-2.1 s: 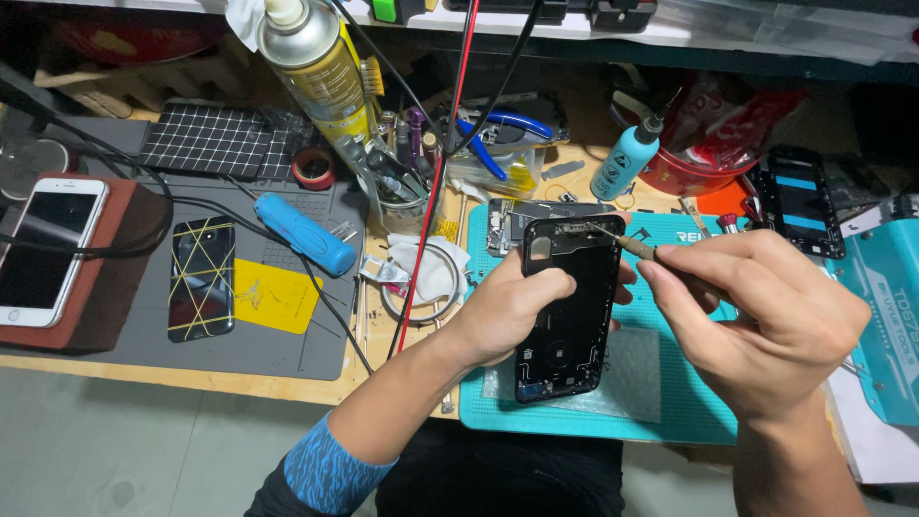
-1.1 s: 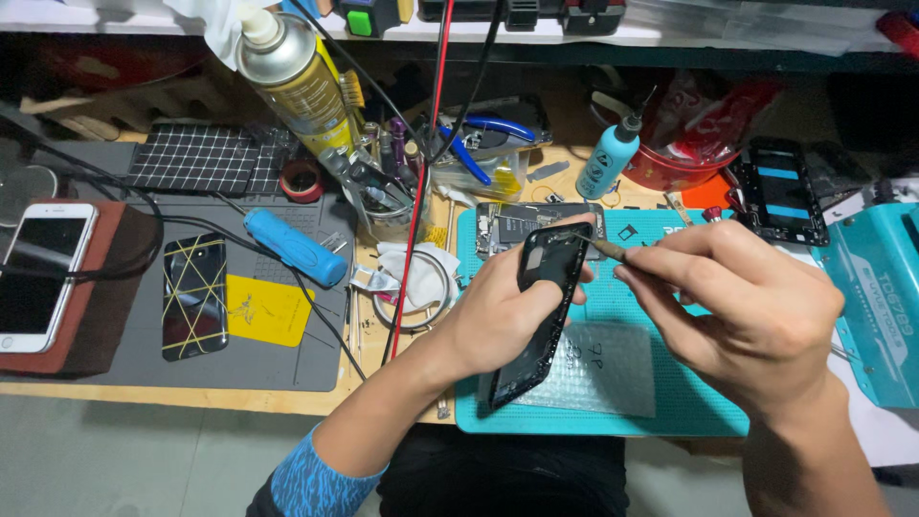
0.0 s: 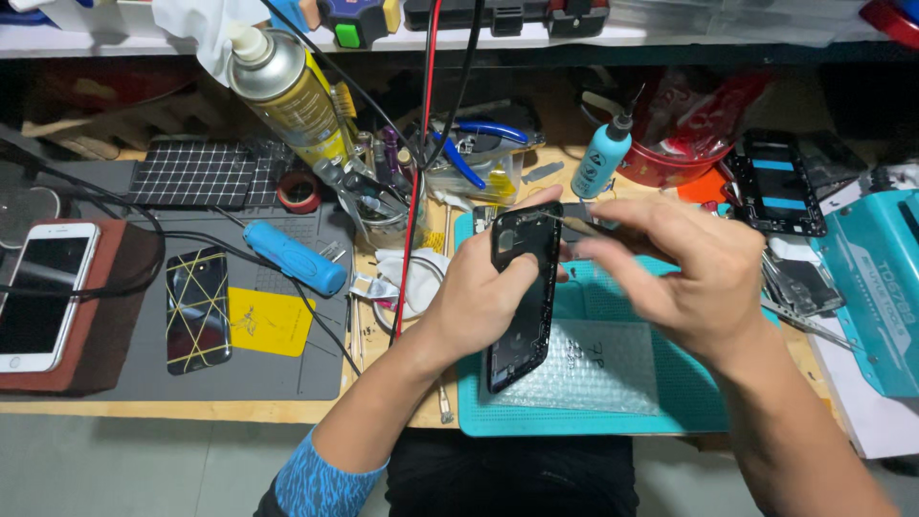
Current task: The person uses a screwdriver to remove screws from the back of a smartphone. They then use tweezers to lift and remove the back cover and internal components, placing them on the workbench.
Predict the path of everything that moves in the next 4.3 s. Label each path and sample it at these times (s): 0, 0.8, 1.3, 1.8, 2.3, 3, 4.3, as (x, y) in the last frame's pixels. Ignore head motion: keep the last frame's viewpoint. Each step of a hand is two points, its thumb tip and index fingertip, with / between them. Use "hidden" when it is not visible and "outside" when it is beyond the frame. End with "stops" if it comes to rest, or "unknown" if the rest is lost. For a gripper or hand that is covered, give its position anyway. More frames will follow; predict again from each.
black phone back housing: (524, 299) (536, 296) (544, 282) (535, 288) (540, 294) (553, 311) (551, 308)
brass precision screwdriver: (603, 236) (621, 228) (692, 229) (682, 263) (704, 252) (667, 238) (665, 240)
left hand: (530, 262)/(554, 192) (545, 260)/(571, 197) (554, 233)/(577, 194) (546, 244)/(575, 229) (545, 245)/(585, 236) (554, 259)/(603, 238) (553, 262)/(598, 237)
right hand: (583, 241)/(602, 208) (605, 226)/(616, 208) (681, 239)/(695, 222) (659, 269)/(660, 252) (684, 256)/(688, 235) (645, 244)/(655, 219) (644, 243)/(653, 224)

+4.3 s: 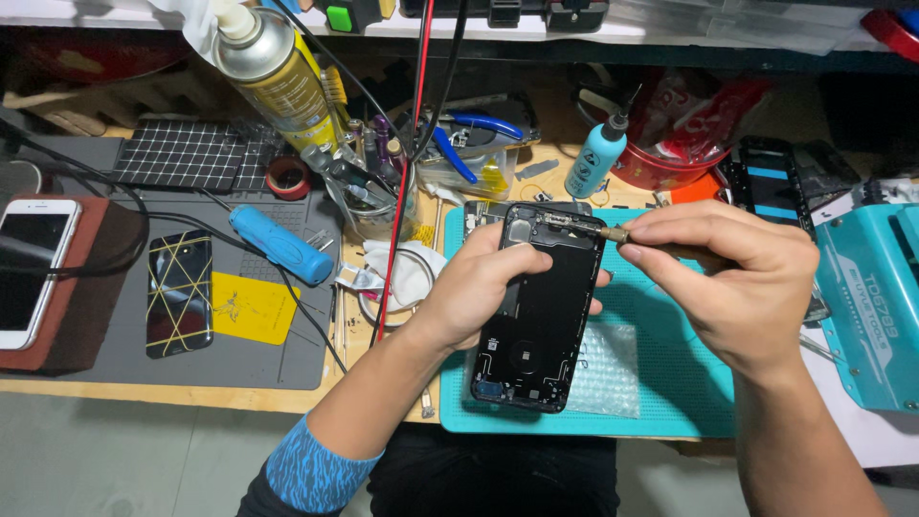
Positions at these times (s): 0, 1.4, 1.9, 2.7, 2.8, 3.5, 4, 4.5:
black phone back housing: (538, 307) (521, 301) (515, 300) (523, 296) (523, 297) (521, 295) (517, 273) (536, 292)
brass precision screwdriver: (655, 244) (622, 248) (616, 244) (615, 238) (614, 238) (608, 235) (652, 220) (676, 178)
left hand: (542, 261)/(589, 237) (531, 252)/(553, 218) (524, 246)/(544, 211) (533, 241)/(551, 223) (534, 242)/(550, 229) (529, 242)/(540, 241) (512, 222)/(525, 186) (531, 239)/(576, 213)
right hand: (634, 246)/(644, 227) (593, 238)/(603, 224) (577, 243)/(589, 215) (596, 237)/(602, 215) (598, 239)/(606, 216) (592, 238)/(596, 215) (634, 221)/(636, 206) (675, 187)/(673, 170)

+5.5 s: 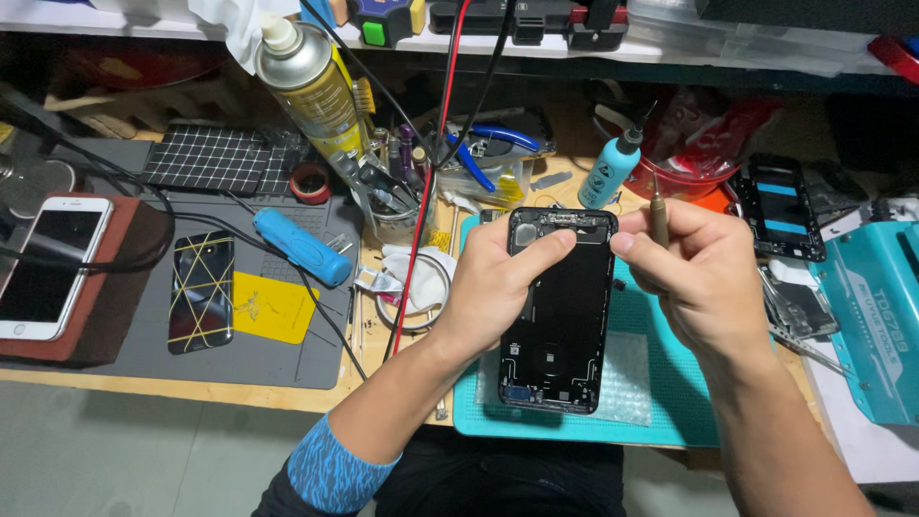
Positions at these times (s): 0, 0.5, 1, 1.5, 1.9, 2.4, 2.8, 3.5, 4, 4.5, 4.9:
black phone back housing: (557, 310) (557, 305) (554, 320) (555, 318) (551, 317) (550, 315) (551, 324) (546, 300) (541, 223) (552, 231) (545, 239)
brass precision screwdriver: (659, 227) (656, 233) (646, 240) (642, 241) (638, 231) (624, 225) (626, 225) (637, 211) (659, 194) (663, 235) (663, 234)
left hand: (567, 238)/(583, 229) (567, 239)/(576, 234) (572, 255)/(581, 248) (573, 256)/(586, 237) (575, 252)/(585, 236) (575, 250)/(585, 235) (577, 251)/(590, 236) (533, 218)/(555, 217) (533, 262)/(541, 232) (553, 254)/(560, 237) (549, 259)/(552, 233)
right hand: (621, 243)/(621, 229) (606, 247)/(615, 221) (603, 247)/(609, 228) (601, 258)/(617, 238) (598, 243)/(598, 226) (594, 237)/(592, 228) (598, 242)/(594, 228) (613, 220)/(614, 235) (645, 203)/(625, 206) (614, 245)/(618, 223) (614, 245)/(617, 222)

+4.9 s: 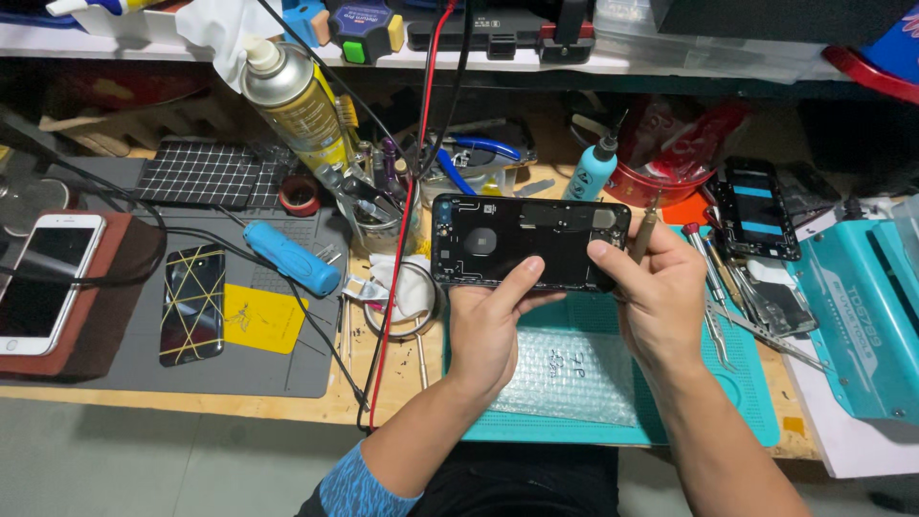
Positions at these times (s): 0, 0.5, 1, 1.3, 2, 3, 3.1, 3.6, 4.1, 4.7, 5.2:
black phone back housing: (530, 244) (535, 243) (545, 256) (535, 249) (540, 253) (483, 232) (471, 232) (503, 224) (476, 233) (512, 244) (509, 250)
brass precision screwdriver: (643, 237) (690, 209) (625, 220) (691, 189) (638, 302) (658, 329) stops
curved metal tweezers: (717, 333) hidden hidden hidden hidden (713, 236) (705, 231) (613, 237) (693, 227) (663, 253) (646, 252)
left hand: (534, 264)/(536, 238) (539, 265)/(549, 250) (546, 278)/(557, 268) (532, 252)/(550, 240) (533, 243)/(568, 237) (473, 226)/(523, 218) (474, 219)/(520, 219) (509, 208)/(556, 187) (481, 196)/(509, 205) (495, 181)/(541, 214) (491, 184)/(542, 223)
right hand: (597, 248)/(599, 226) (635, 207)/(650, 172) (577, 243)/(586, 243) (661, 202)/(647, 197) (632, 313)/(645, 302) (705, 235)/(714, 236) (710, 218)/(719, 224) (621, 239)/(626, 226) (676, 230)/(681, 218) (648, 258)/(657, 244) (637, 260)/(645, 250)

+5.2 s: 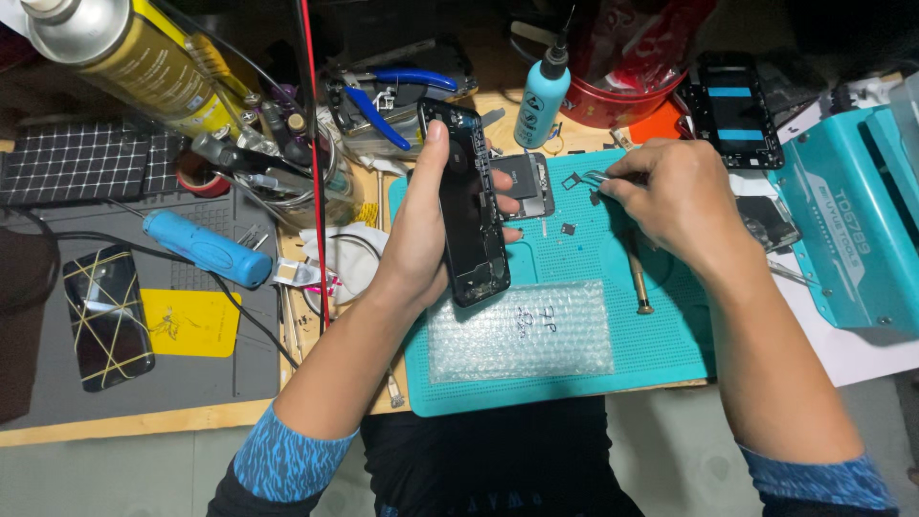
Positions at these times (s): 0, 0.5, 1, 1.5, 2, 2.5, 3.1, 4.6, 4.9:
black phone back housing: (465, 203) (465, 202) (459, 202) (453, 205) (456, 204) (434, 198) (475, 200) (449, 207) (430, 219)
curved metal tweezers: (617, 181) (608, 162) (608, 147) (611, 143) (608, 171) (673, 114) (658, 124) (644, 154) (627, 172)
tiny black phone component: (595, 197) (591, 188) (588, 181) (585, 174) (590, 193) (631, 153) (619, 152) (589, 202) (589, 202)
left hand: (430, 127)/(499, 165) (429, 129)/(498, 162) (422, 127)/(495, 161) (415, 130)/(486, 164) (420, 127)/(491, 162) (389, 123)/(461, 146) (444, 129)/(511, 159) (440, 172)/(482, 163) (426, 181)/(466, 174)
right hand: (609, 189)/(617, 176) (580, 185)/(596, 157) (589, 169)/(596, 166) (591, 169)/(595, 153) (600, 197)/(609, 193) (646, 149)/(642, 139) (629, 149)/(633, 148) (621, 168)/(622, 147) (609, 189)/(609, 180)

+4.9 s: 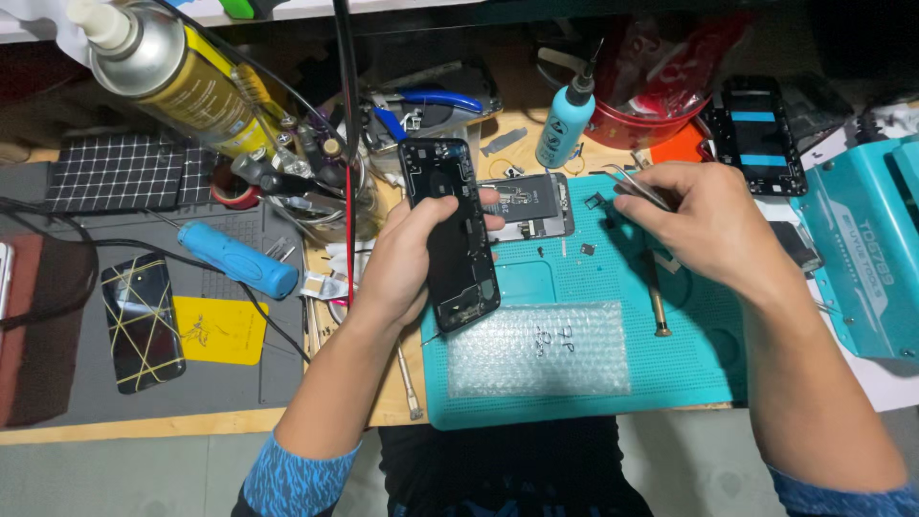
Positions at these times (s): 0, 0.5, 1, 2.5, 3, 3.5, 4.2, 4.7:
black phone back housing: (449, 234) (438, 230) (428, 224) (443, 238) (450, 243) (452, 240) (431, 218) (420, 218)
curved metal tweezers: (646, 191) (634, 217) (691, 171) (700, 179) (647, 198) (761, 135) (670, 166) (702, 142)
flat black rectangular plate: (640, 219) (640, 219) (640, 219) (640, 219) (630, 219) (707, 147) (649, 193) (652, 194)
left hand: (447, 197)/(487, 191) (436, 188)/(482, 192) (428, 181)/(474, 186) (443, 198)/(488, 201) (453, 203)/(495, 207) (456, 200)/(498, 205) (433, 181)/(473, 184) (420, 184)/(464, 178)
right hand: (627, 207)/(627, 198) (624, 222)/(626, 205) (676, 182)/(683, 158) (686, 190)/(702, 171) (639, 229)/(651, 212) (714, 162)/(736, 152) (654, 181)/(660, 163) (677, 152)/(689, 164)

